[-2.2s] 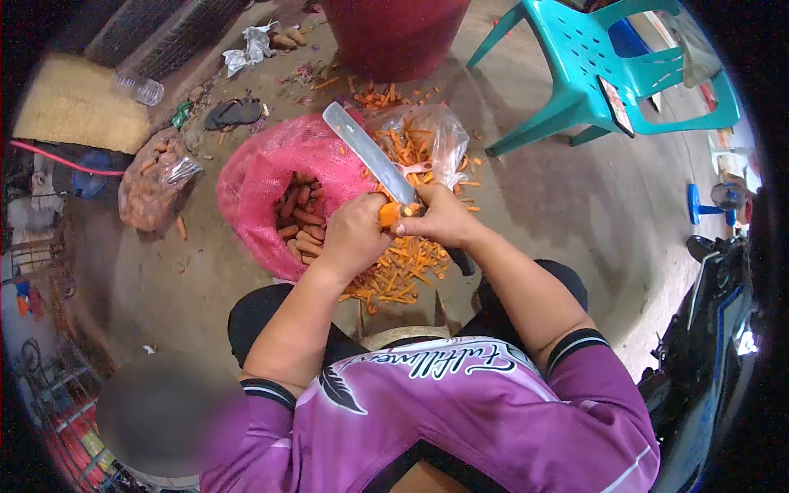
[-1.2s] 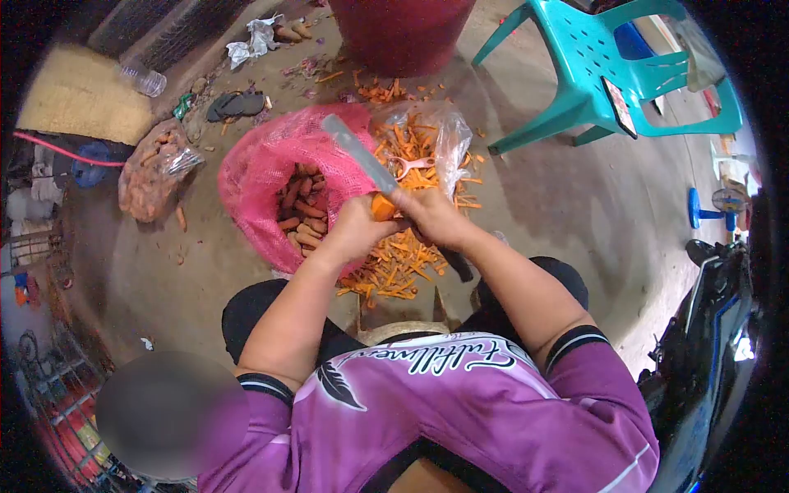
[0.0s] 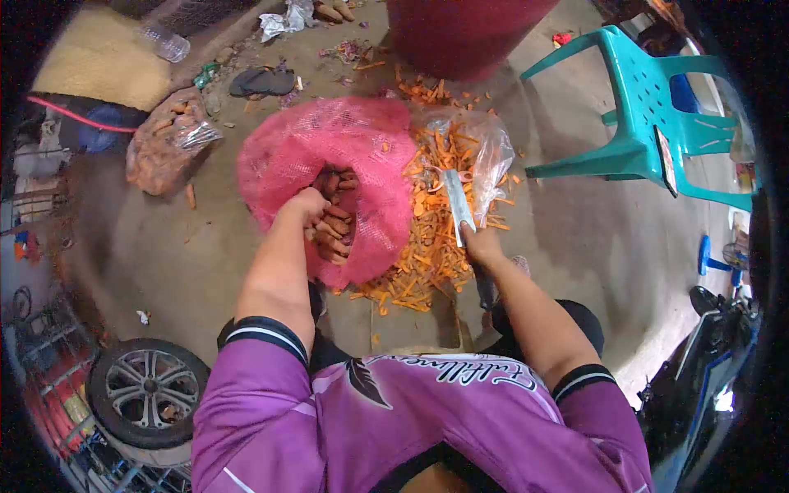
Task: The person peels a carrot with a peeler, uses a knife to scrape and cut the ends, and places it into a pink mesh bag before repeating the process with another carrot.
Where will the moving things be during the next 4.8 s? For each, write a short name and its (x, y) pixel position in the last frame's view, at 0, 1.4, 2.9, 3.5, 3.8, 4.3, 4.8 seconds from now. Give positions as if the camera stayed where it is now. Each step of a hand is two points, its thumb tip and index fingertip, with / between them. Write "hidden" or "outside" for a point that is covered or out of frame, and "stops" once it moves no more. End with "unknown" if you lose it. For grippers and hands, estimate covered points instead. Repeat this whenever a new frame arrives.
large knife with black handle: (466, 232) (468, 216) stops
pale pink peeler: hidden (444, 198) (512, 167) (499, 172) (460, 214) (470, 212) (512, 176)
thick tapered carrot: hidden (345, 219) (446, 250) (443, 260) (423, 238) (425, 238) (447, 261)
left hand: (332, 204)/(328, 205) (353, 219)/(357, 211) (437, 223)/(462, 240) (433, 227)/(458, 237) (415, 211)/(442, 217) (418, 210)/(441, 223) (444, 228)/(465, 245)
right hand: (463, 223)/(472, 242) (430, 203)/(427, 197) (500, 152)/(497, 164) (487, 157)/(485, 169) (449, 199)/(449, 209) (462, 193)/(462, 203) (507, 157)/(501, 163)

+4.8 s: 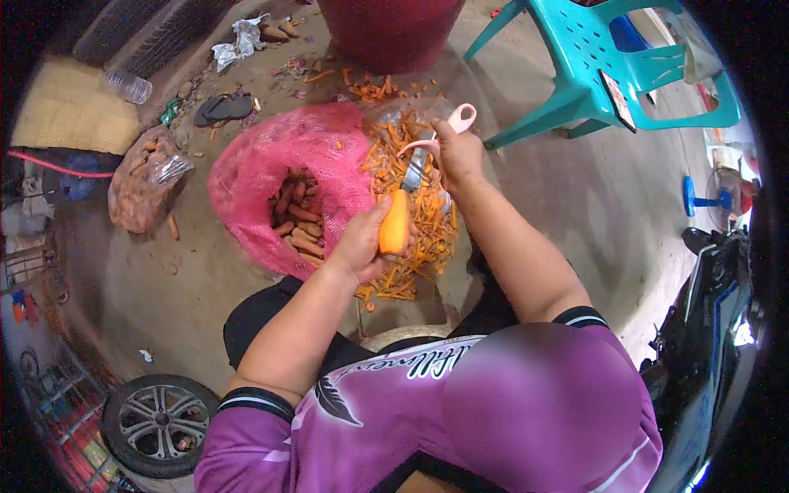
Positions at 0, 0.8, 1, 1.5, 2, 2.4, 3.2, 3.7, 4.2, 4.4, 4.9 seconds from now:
pale pink peeler: (441, 134) (396, 183) (428, 143) (416, 156) (399, 182) (430, 148) (399, 185) (426, 155) (439, 146) (414, 167) (434, 148)
thick tapered carrot: (394, 226) (378, 212) (392, 230) (390, 234) (383, 218) (385, 220) (382, 214) (384, 220) (395, 228) (380, 222) (386, 224)
left hand: (384, 194)/(410, 207) (364, 185)/(388, 192) (378, 193)/(400, 204) (378, 197)/(399, 208) (367, 192)/(388, 194) (376, 195)/(398, 201) (369, 190)/(390, 196) (374, 189)/(396, 195) (380, 196)/(403, 205) (366, 185)/(388, 191) (379, 192)/(403, 209)
right hand: (434, 119)/(431, 128) (382, 171)/(386, 180) (414, 139)/(416, 145) (407, 150)/(409, 158) (383, 173)/(390, 184) (419, 135)/(420, 143) (386, 173)/(388, 183) (417, 142)/(418, 151) (426, 137)/(427, 147) (405, 153)/(404, 167) (424, 137)/(423, 144)

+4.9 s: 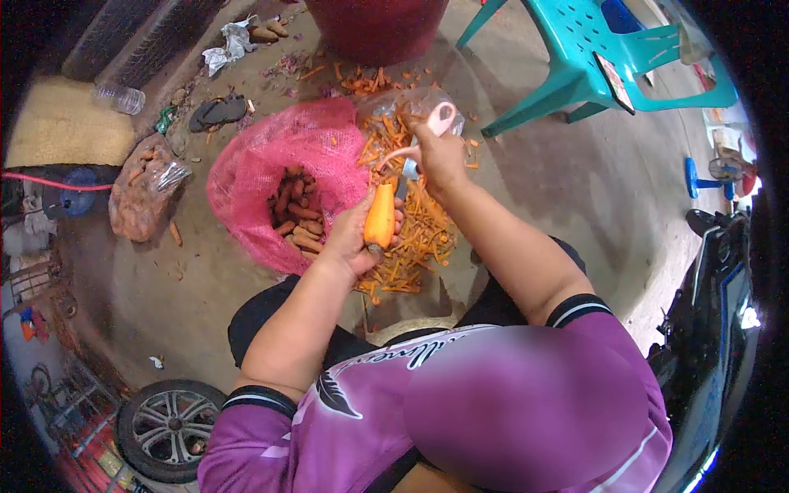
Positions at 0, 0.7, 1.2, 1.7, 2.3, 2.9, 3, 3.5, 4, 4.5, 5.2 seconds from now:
large knife with black handle: (407, 173) (407, 173) (407, 173) (407, 173) (407, 166) (387, 153) (378, 172) (367, 183) (359, 209) (364, 192) (409, 181)
pale pink peeler: (423, 139) (413, 148) (433, 135) (435, 150) (383, 164) stops
thick tapered carrot: (380, 218) (389, 214) (386, 210) (411, 202) (327, 190) (347, 202) (357, 212) (372, 224) (376, 242) (370, 221) (344, 167)
left hand: (370, 187)/(396, 202) (411, 221)/(406, 206) (403, 217)/(393, 202) (399, 209)/(396, 194) (335, 199)/(323, 178) (365, 217)/(355, 189) (378, 226)/(367, 199) (389, 248)/(388, 216) (384, 271)/(391, 252) (388, 244)/(384, 233) (361, 154)/(356, 150)
right hand: (413, 128)/(413, 135) (403, 132)/(407, 144) (423, 122)/(423, 132) (415, 146)/(431, 157) (391, 185)/(413, 177) (397, 163)/(399, 168) (389, 200)/(399, 193) (382, 247)/(388, 185) (384, 254)/(389, 214) (374, 229)/(393, 198) (407, 167)/(417, 195)

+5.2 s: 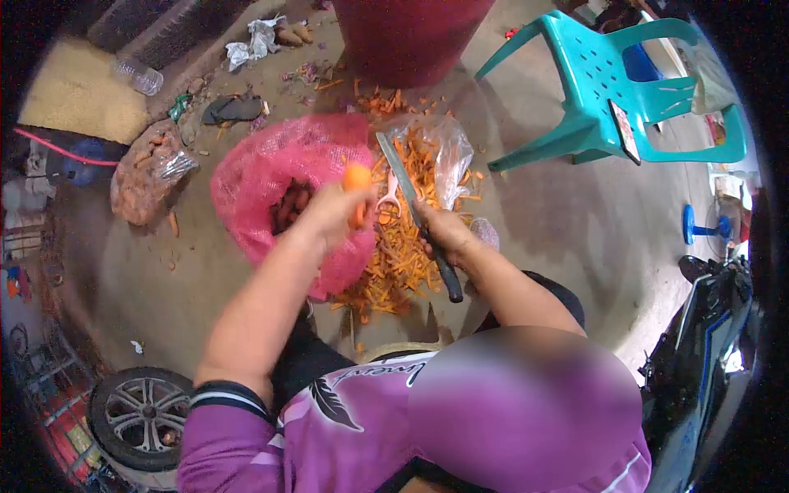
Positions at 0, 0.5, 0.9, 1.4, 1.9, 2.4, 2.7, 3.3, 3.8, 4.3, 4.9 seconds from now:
large knife with black handle: (417, 212) (434, 204) (415, 191) (415, 198) stops
pale pink peeler: (391, 195) (391, 195) (391, 195) (387, 190) (428, 171) (426, 180) (424, 169) (435, 161) stops
short carrot: hidden hidden hidden hidden (327, 208) (381, 231) (379, 226) (386, 232) stops
left hand: (376, 183)/(372, 178) (337, 101)/(348, 117) (296, 206)/(293, 208) (304, 202)/(306, 195) (324, 212)/(333, 194) (372, 203)/(397, 196) (364, 197)/(388, 195) (370, 209)/(390, 214) (369, 210)/(389, 216) (373, 210)/(393, 213) (375, 209)/(395, 213)
right hand: (417, 200)/(422, 227) (430, 202)/(434, 211) (410, 201)/(418, 199) (379, 200)/(397, 201) (417, 170)/(419, 178) (408, 170)/(411, 193) (400, 164)/(404, 182) (415, 159)/(419, 170) stops

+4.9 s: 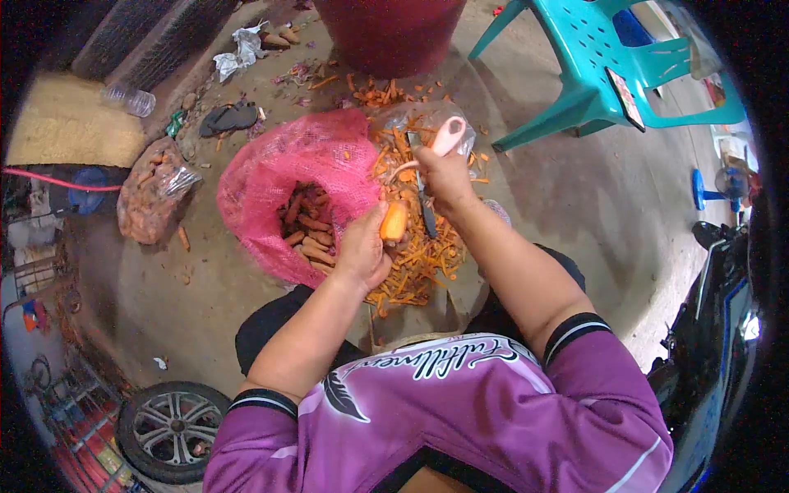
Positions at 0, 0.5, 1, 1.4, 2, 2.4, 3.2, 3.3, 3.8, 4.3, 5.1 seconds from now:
pale pink peeler: (433, 150) (436, 148) (415, 171) (414, 178) (411, 179) (420, 167) (436, 152) (443, 148) (436, 154) (442, 152) (417, 177)
left hand: (379, 201)/(400, 203) (416, 225)/(406, 211) (430, 234)/(412, 198) (374, 195)/(398, 198) (373, 192)/(400, 191) (377, 199)/(399, 200) (384, 199)/(404, 202) (384, 200)/(404, 203) (371, 200)/(399, 204) (383, 201)/(404, 204) (384, 195)/(405, 193)
right hand: (413, 152)/(419, 162) (412, 152)/(419, 153) (401, 163)/(407, 175) (391, 177)/(399, 182) (392, 177)/(396, 185) (406, 158)/(412, 167) (415, 154)/(420, 165) (421, 147)/(424, 160) (415, 153)/(420, 166) (419, 149)/(425, 161) (397, 172)/(402, 185)

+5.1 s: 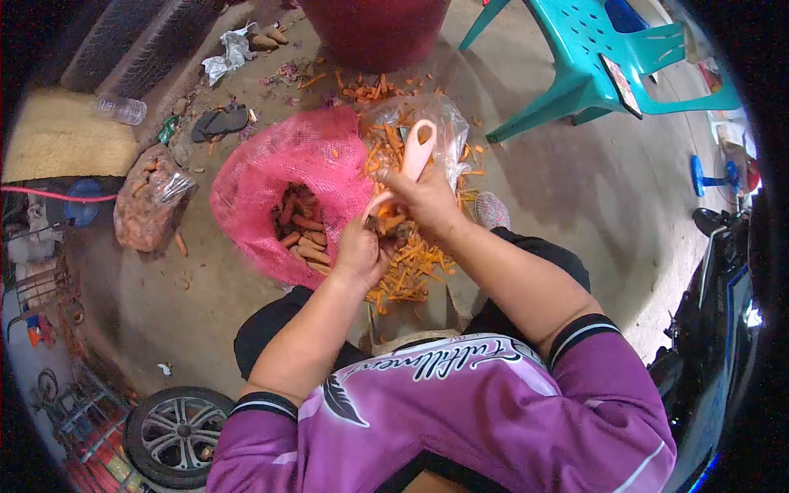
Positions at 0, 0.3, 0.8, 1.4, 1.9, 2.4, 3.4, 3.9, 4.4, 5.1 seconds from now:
large knife with black handle: (418, 184) (418, 184) (418, 184) (418, 184) (418, 184) hidden hidden (405, 171) (417, 167) (396, 189)
pale pink peeler: (407, 175) (437, 145) (428, 153) (417, 162) (425, 155) (409, 175) (409, 164) (353, 170) (353, 170) hidden
short carrot: (386, 218) (392, 222) (385, 217) (382, 221) (390, 222) (382, 221) (379, 225) (335, 209) (338, 205) (399, 235)
left hand: (374, 196)/(395, 192) (376, 203)/(399, 203) (369, 201)/(391, 200) (371, 201)/(390, 202) (373, 201)/(393, 204) (372, 198)/(389, 194) (366, 201)/(387, 205) (326, 208)/(334, 202) (334, 214)/(345, 195) (395, 245)/(408, 221)
right hand: (385, 171)/(392, 184) (409, 149)/(415, 159) (403, 155)/(410, 164) (396, 159)/(401, 168) (404, 148)/(411, 159) (376, 184)/(392, 183) (385, 161)/(396, 165) (398, 181)/(413, 176) (411, 163)/(420, 174) (407, 262)/(433, 202)

